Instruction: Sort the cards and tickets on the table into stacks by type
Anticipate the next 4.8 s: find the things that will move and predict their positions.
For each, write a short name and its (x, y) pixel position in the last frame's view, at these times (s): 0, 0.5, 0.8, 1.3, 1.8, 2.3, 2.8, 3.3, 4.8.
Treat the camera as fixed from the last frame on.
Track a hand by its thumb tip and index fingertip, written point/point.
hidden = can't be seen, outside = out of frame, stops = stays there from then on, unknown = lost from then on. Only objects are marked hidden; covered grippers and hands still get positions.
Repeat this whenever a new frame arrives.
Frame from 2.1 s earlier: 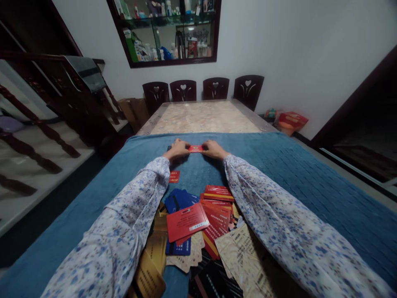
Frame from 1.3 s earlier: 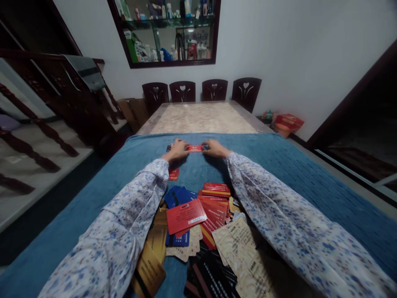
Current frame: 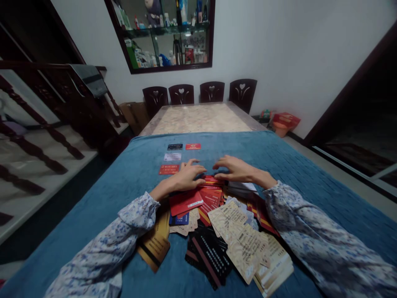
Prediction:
red card with gold text: (211, 179) (212, 179) (212, 179) (211, 174) (211, 173) (209, 171) (209, 167) (199, 162) (170, 169)
left hand: (204, 182)/(208, 176) (204, 186)/(206, 187) (203, 183)/(208, 183) (200, 175)/(205, 178) (198, 174)/(206, 171) (198, 174)/(205, 168) (197, 169)/(203, 163) (189, 170)/(194, 156) (162, 175)/(167, 170)
right hand: (214, 177)/(212, 173) (220, 187)/(216, 183) (220, 183)/(216, 184) (222, 175)/(217, 179) (223, 174)/(213, 171) (220, 171)/(211, 165) (219, 173)/(211, 162) (206, 170)/(203, 159) (176, 174)/(178, 171)

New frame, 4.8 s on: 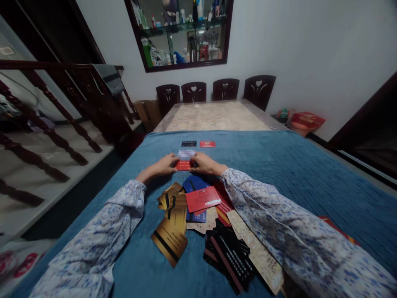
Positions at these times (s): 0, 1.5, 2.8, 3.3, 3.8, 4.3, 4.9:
red card with gold emblem: (203, 199) (203, 199) (201, 199) (202, 199) (200, 194) (199, 187) (198, 185)
left hand: (176, 170)/(180, 166) (177, 168)/(182, 163) (196, 212)/(200, 201) (197, 210)/(200, 211) (189, 199)/(198, 200) (183, 192)/(197, 184) (183, 191)/(195, 181)
right hand: (190, 170)/(192, 168) (193, 169)/(191, 164) (211, 206)/(205, 198) (213, 208)/(206, 202) (208, 193)/(205, 196) (211, 184)/(201, 182) (210, 187)/(199, 178)

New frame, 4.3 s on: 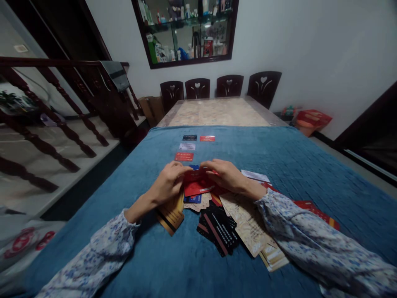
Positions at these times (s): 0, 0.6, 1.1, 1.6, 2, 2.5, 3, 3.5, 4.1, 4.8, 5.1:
red card with gold emblem: (196, 174) (196, 173) (197, 168) (202, 156) (204, 149) (204, 141) (207, 137) stops
left hand: (182, 178)/(194, 171) (182, 177)/(193, 169) (183, 172)/(195, 161) (193, 164)/(200, 149) (195, 157)/(201, 144) (198, 148)/(202, 139) (201, 143)/(203, 138) (201, 142)/(202, 139) (199, 141)/(201, 141) (200, 141)/(202, 140) (200, 140)/(203, 137)
right hand: (207, 172)/(198, 170) (207, 176)/(197, 167) (206, 174)/(200, 161) (208, 164)/(205, 152) (210, 157)/(207, 147) (210, 147)/(210, 143) (211, 142)/(212, 138) (212, 141)/(212, 138) (212, 141)/(212, 140) (212, 141)/(211, 139) (211, 140)/(210, 136)

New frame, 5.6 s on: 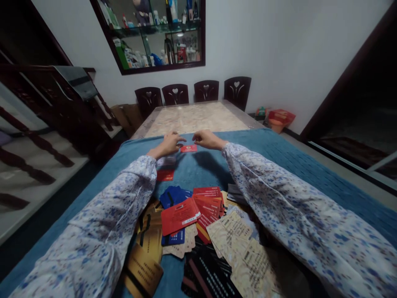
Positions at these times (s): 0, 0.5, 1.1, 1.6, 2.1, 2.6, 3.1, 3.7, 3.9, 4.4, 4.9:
pale lavender card: (234, 189) (234, 189) (234, 189) (234, 189) (232, 183) (231, 183) (230, 177) (225, 173) (224, 173) (221, 173) (221, 170)
left hand: (181, 146)/(186, 143) (197, 150)/(202, 153) (225, 180)/(227, 186) (232, 191)/(227, 195) (222, 189)/(220, 192) (222, 188)/(221, 191) (220, 179)/(221, 187) (212, 174)/(220, 175) (209, 172)/(219, 169) (210, 175)/(217, 168) (210, 174)/(216, 164)
right hand: (196, 142)/(192, 142) (208, 146)/(204, 148) (230, 164)/(228, 167) (234, 173)/(230, 176) (231, 188)/(225, 183) (232, 188)/(225, 184) (241, 183)/(230, 184) (233, 176)/(223, 170) (233, 175)/(222, 166) (229, 180)/(222, 169) (229, 178)/(222, 164)

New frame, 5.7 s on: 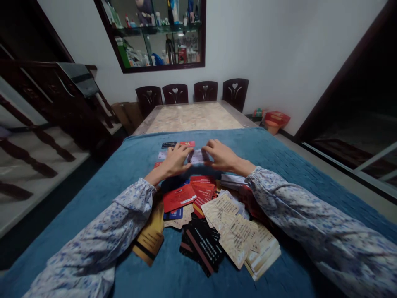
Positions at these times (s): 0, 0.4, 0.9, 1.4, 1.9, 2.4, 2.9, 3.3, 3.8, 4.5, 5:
pale lavender card: (198, 156) (178, 153) (167, 153) (167, 153) (168, 155) (168, 156) (168, 156) (166, 157) stops
gold card with black stripe: (148, 244) (148, 244) (148, 244) (148, 244) (148, 244) (148, 244) (148, 244) (148, 244) (148, 244) (148, 244) (154, 235)
left hand: (190, 165)/(193, 153) (172, 161)/(175, 153) (161, 160)/(164, 154) (161, 160)/(164, 157) (160, 160)/(164, 159) (160, 161)/(165, 158) (162, 160)/(167, 156) (159, 161)/(165, 156) (154, 170)/(160, 164) (150, 228)/(158, 188) (147, 211)/(151, 188)
right hand: (205, 163)/(202, 154) (188, 158)/(185, 151) (176, 157)/(174, 152) (175, 158)/(174, 154) (175, 159)/(175, 156) (175, 159)/(174, 158) (175, 159)/(173, 157) (173, 159)/(170, 154) (169, 169)/(164, 167) (160, 194)/(157, 194) (153, 215)/(148, 204)

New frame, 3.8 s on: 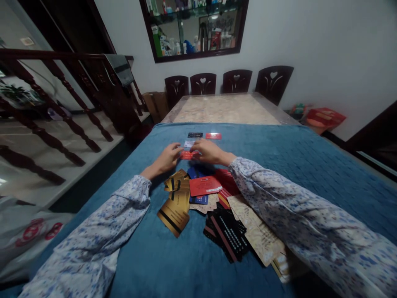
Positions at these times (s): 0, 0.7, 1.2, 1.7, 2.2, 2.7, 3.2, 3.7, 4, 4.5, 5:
gold card with black stripe: (174, 218) (174, 218) (176, 214) (170, 204) (171, 183) (170, 181) (167, 174) (166, 170) (166, 169) (164, 166) (169, 156)
pile of gold cards: (178, 188) (178, 188) (173, 194) (174, 202) (175, 197) (172, 194) stops
left hand: (179, 155)/(185, 150) (175, 206)/(183, 172) (173, 191)/(176, 171) (170, 181)/(174, 173) (168, 187)/(172, 177) (166, 186)/(168, 186) (159, 174)/(163, 175) (156, 171)/(162, 166) (156, 171)/(161, 166) (154, 167)/(159, 161) (158, 158)/(164, 151)
right hand: (194, 156)/(190, 154) (185, 178)/(182, 177) (179, 195)/(174, 184) (174, 209)/(164, 187) (173, 190)/(176, 178) (176, 186)/(178, 181) (180, 171)/(176, 173) (178, 165)/(172, 162) (180, 167)/(173, 162) (177, 165)/(170, 160) (182, 156)/(174, 149)

